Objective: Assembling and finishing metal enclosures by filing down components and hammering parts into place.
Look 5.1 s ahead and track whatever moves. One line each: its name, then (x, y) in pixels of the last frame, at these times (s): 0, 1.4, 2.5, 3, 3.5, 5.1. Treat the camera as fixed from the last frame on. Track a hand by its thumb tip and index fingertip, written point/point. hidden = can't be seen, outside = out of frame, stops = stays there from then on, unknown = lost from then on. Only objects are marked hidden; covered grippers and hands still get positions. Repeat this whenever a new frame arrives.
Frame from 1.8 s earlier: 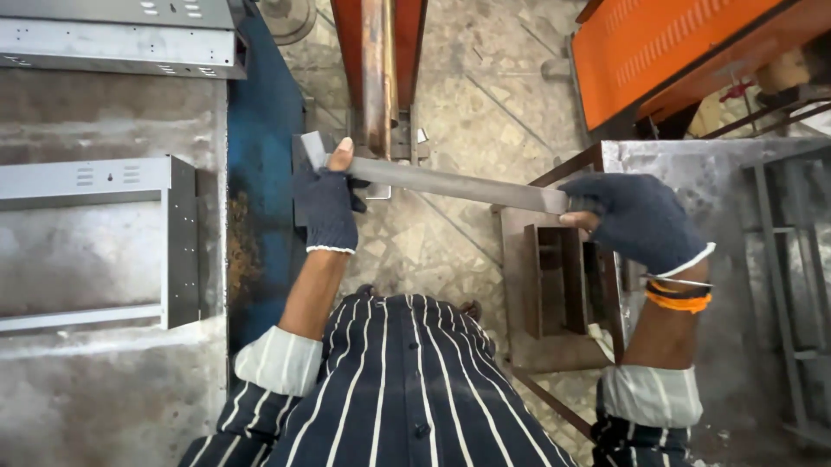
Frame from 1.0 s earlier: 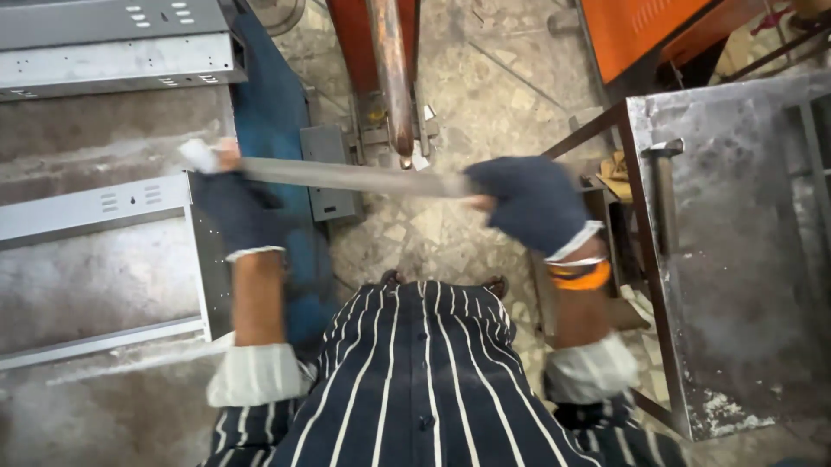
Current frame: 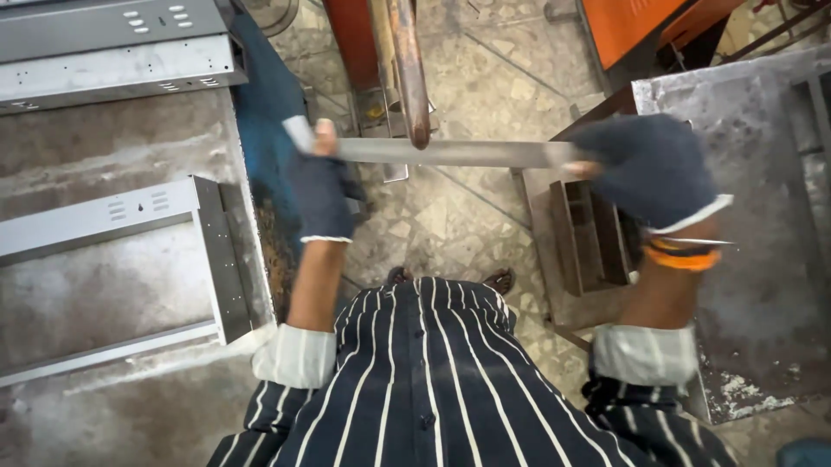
long flat metal file with black handle: (483, 154) (416, 145) (426, 130) (421, 121) (365, 135) (708, 171)
small flat metal strip: (299, 132) (227, 133) (207, 132) (203, 123) (145, 142) (502, 190)
left hand: (321, 123)/(327, 152) (251, 119)/(261, 143) (220, 120)/(235, 143) (215, 105)/(231, 123) (164, 124)/(185, 140) (519, 199)/(521, 205)
right hand: (561, 158)/(567, 141) (504, 159)/(507, 135) (509, 114)/(521, 97) (509, 74)/(523, 82) (483, 112)/(489, 96) (714, 214)/(727, 226)

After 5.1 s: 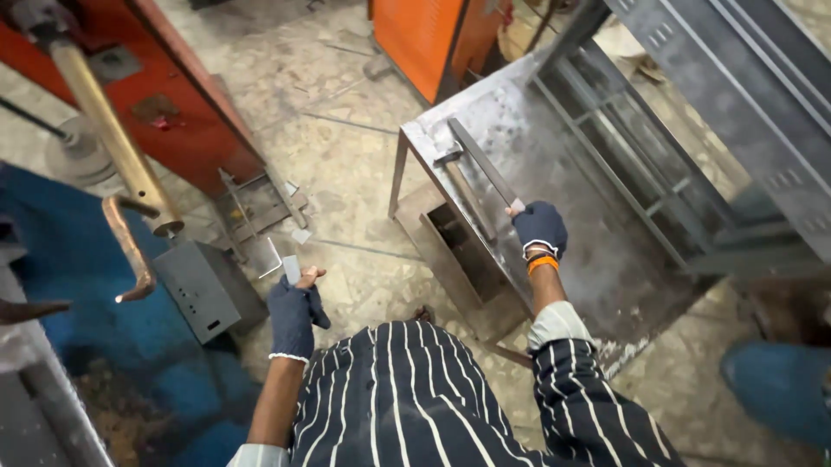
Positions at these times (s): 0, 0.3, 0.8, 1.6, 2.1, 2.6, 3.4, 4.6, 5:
small flat metal strip: (291, 269) (316, 248) (357, 239) (217, 337) (134, 366) (25, 435) hidden (338, 288) (249, 330)
grey sheet-metal enclosure frame: (26, 415) (26, 415) (26, 415) (26, 415) (26, 415) outside outside (330, 311) (262, 340)
left hand: (309, 271)/(320, 274) (334, 248)/(344, 252) (370, 241)/(378, 245) (236, 330)/(250, 330) (150, 361)/(167, 361) (34, 425)/(58, 423) (128, 391)/(127, 391) (345, 288)/(370, 291) (261, 326)/(297, 320)
right hand: (509, 211)/(526, 216) (501, 203)/(517, 203) (571, 207)/(555, 238) (273, 229)/(277, 244) outside outside (186, 361)/(196, 355) (354, 247)/(339, 239) (313, 267)/(296, 250)

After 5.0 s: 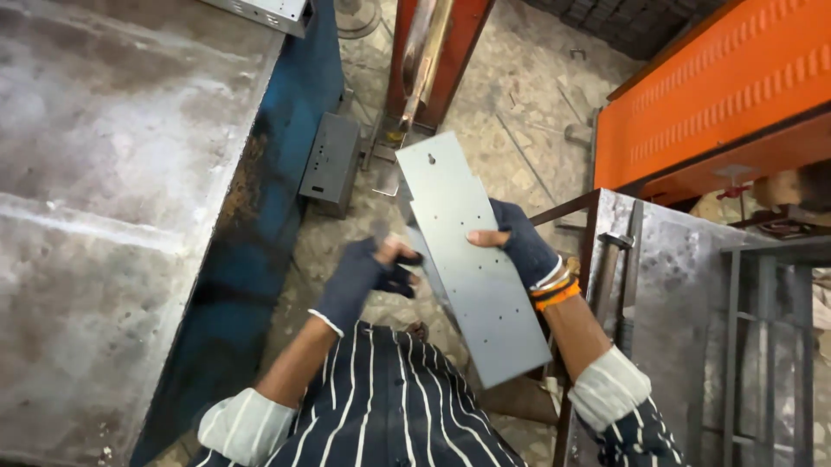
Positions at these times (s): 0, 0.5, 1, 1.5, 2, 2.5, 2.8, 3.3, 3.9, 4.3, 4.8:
small flat metal strip: (379, 233) (250, 205) (323, 114) (332, 95) (333, 97) (339, 95) (345, 83) hidden hidden hidden hidden
grey sheet-metal enclosure frame: (467, 259) (405, 209) (374, 187) (362, 187) (372, 186) (374, 184) (372, 183) (376, 182) (382, 174) (381, 184) (398, 198)
left hand: (394, 240)/(409, 258) (251, 212)/(262, 211) (317, 123)/(326, 116) (326, 100)/(330, 93) (332, 100)/(334, 90) (340, 101)/(345, 84) (346, 90)/(353, 70) (345, 91)/(358, 83) (382, 136)/(368, 83) (376, 125)/(371, 84) (373, 116)/(369, 88)
right hand: (471, 236)/(460, 213) (417, 177)/(434, 156) (364, 191)/(403, 109) (369, 191)/(408, 111) (371, 194)/(405, 111) (369, 197)/(403, 112) (369, 199)/(402, 114) (373, 200)/(403, 114) (374, 192)/(414, 111) (357, 184)/(415, 110) (364, 179)/(403, 105)

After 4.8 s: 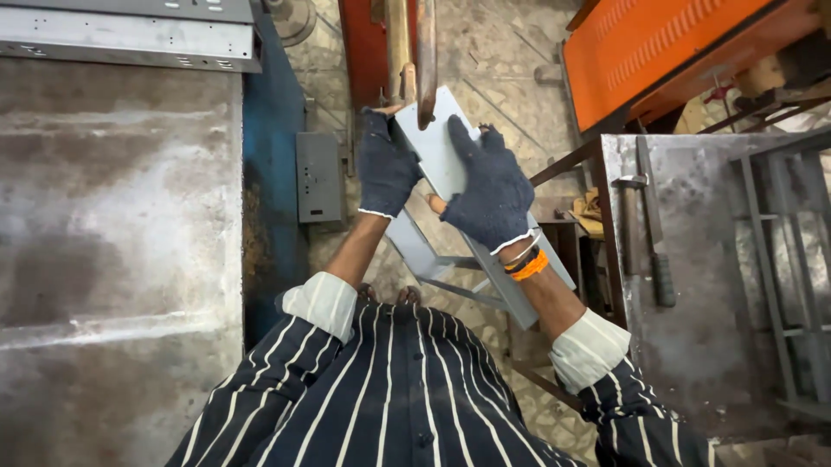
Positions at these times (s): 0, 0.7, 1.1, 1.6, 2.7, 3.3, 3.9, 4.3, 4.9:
grey sheet-metal enclosure frame: (467, 210) (485, 213) (483, 211) (488, 212) (486, 209) (486, 210) (476, 195) (484, 190) (519, 174)
left hand: (410, 134)/(402, 107) (435, 138)/(410, 116) (430, 137)/(409, 114) (426, 132)/(413, 112) (417, 133)/(409, 114) (427, 138)/(410, 113) (434, 155)/(389, 87) (440, 164)/(390, 87) (459, 172)/(411, 141)
right hand: (434, 203)/(456, 118) (453, 205)/(464, 121) (456, 204)/(470, 120) (456, 206)/(473, 118) (452, 202)/(469, 116) (452, 202)/(469, 119) (436, 185)/(457, 105) (451, 183)/(488, 80) (490, 192)/(479, 97)

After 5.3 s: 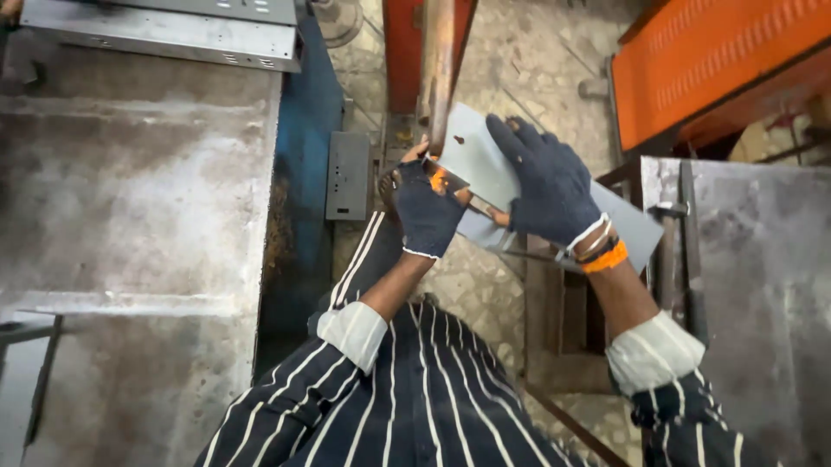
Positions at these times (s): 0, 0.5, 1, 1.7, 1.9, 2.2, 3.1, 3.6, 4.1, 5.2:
small flat metal strip: hidden hidden hidden hidden hidden (431, 181) (520, 185) (490, 200) (570, 244) (445, 212)
grey sheet-metal enclosure frame: (526, 197) (495, 232) (468, 238) (517, 300) (518, 304) (524, 286) (453, 240) (464, 253) (452, 258) (440, 295)
left hand: (469, 186)/(424, 142) (455, 184)/(439, 126) (455, 191)/(452, 134) (445, 236)/(456, 207) (443, 235)/(451, 211) (417, 206)/(415, 201) (481, 217)/(485, 194) (462, 235)/(471, 212) (528, 260)/(544, 241) (425, 221)/(423, 236)
right hand: (495, 212)/(491, 114) (466, 222)/(506, 131) (454, 215)/(525, 146) (476, 276)/(536, 205) (481, 281)/(543, 208) (530, 299)/(629, 221) (552, 269)/(582, 227) (520, 287)/(541, 274) (494, 278)/(499, 265) (521, 312)/(531, 292)

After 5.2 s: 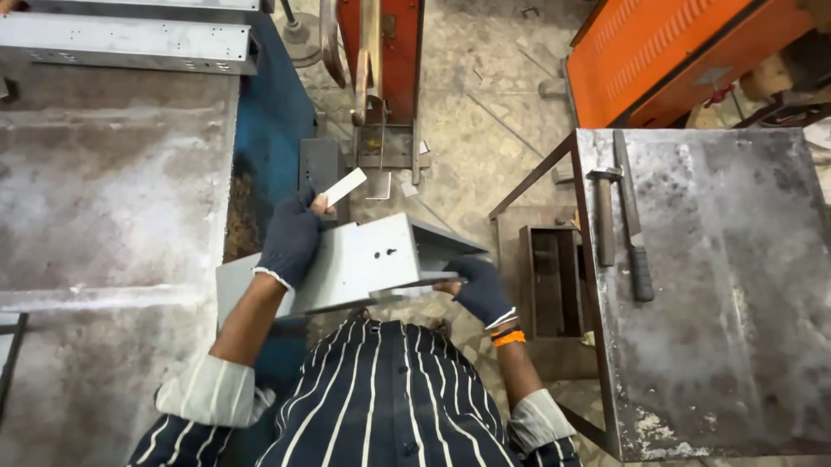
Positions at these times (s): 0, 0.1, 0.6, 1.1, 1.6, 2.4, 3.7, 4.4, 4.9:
small flat metal strip: (344, 187) (344, 187) (274, 154) (253, 94) (256, 78) (291, 154) (343, 91) (349, 94) (360, 106)
grey sheet-metal enclosure frame: (351, 269) (340, 270) (288, 233) (285, 176) (282, 163) (271, 170) (271, 173) (274, 177) (279, 182)
left hand: (322, 194)/(326, 211) (322, 196)/(328, 214) (257, 170)/(267, 190) (236, 107)/(249, 128) (239, 92)/(249, 114) (270, 167)/(268, 164) (279, 129)/(270, 111) (287, 126)/(280, 89) (291, 128)/(287, 89)
right hand: (437, 285)/(449, 268) (428, 282)/(438, 262) (349, 235)/(383, 175) (313, 162)/(356, 97) (323, 147)/(352, 92) (276, 159)/(297, 154) (337, 84)/(332, 81) (345, 96)/(335, 82) (349, 102)/(348, 91)

